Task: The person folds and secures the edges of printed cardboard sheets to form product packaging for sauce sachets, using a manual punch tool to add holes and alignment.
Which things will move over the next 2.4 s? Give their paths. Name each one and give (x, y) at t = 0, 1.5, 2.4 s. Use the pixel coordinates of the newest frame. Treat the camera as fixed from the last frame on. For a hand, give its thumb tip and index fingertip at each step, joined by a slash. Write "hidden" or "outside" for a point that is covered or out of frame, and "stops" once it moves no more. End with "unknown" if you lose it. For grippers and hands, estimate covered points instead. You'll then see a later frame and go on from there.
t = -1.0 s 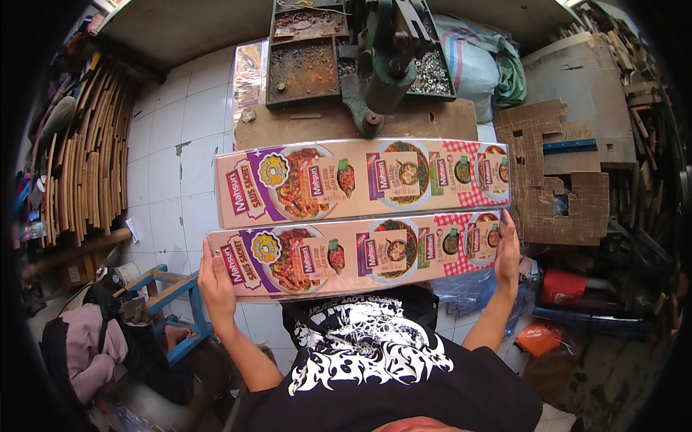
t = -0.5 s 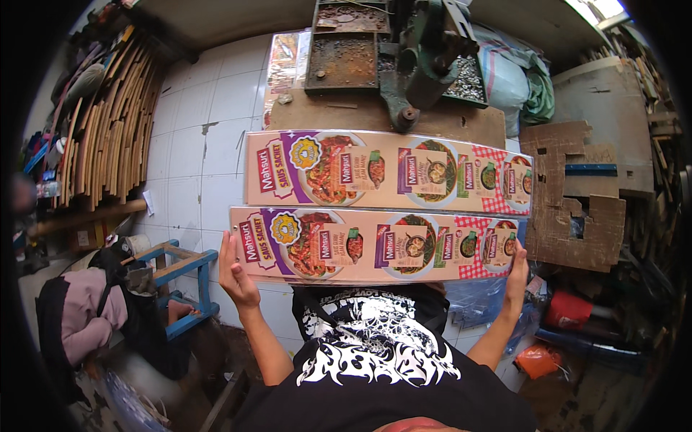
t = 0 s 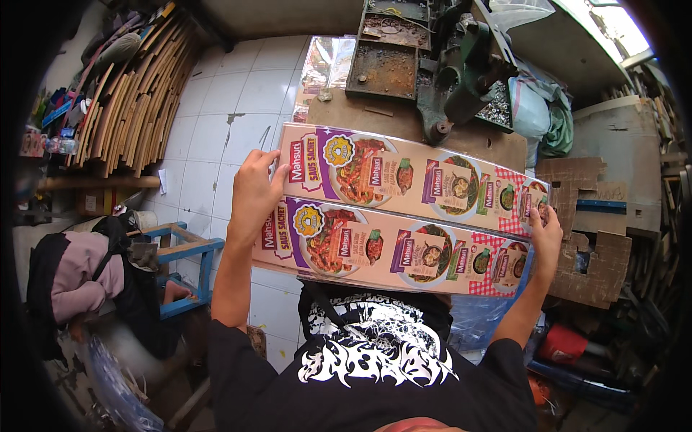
printed cardboard sheet with grey back: (419, 180) (442, 221) (441, 225)
left hand: (282, 165)/(275, 152) (324, 171)/(339, 156) (399, 148)/(404, 143)
right hand: (535, 208)/(546, 206) (557, 308)/(565, 290) (484, 244)/(489, 218)

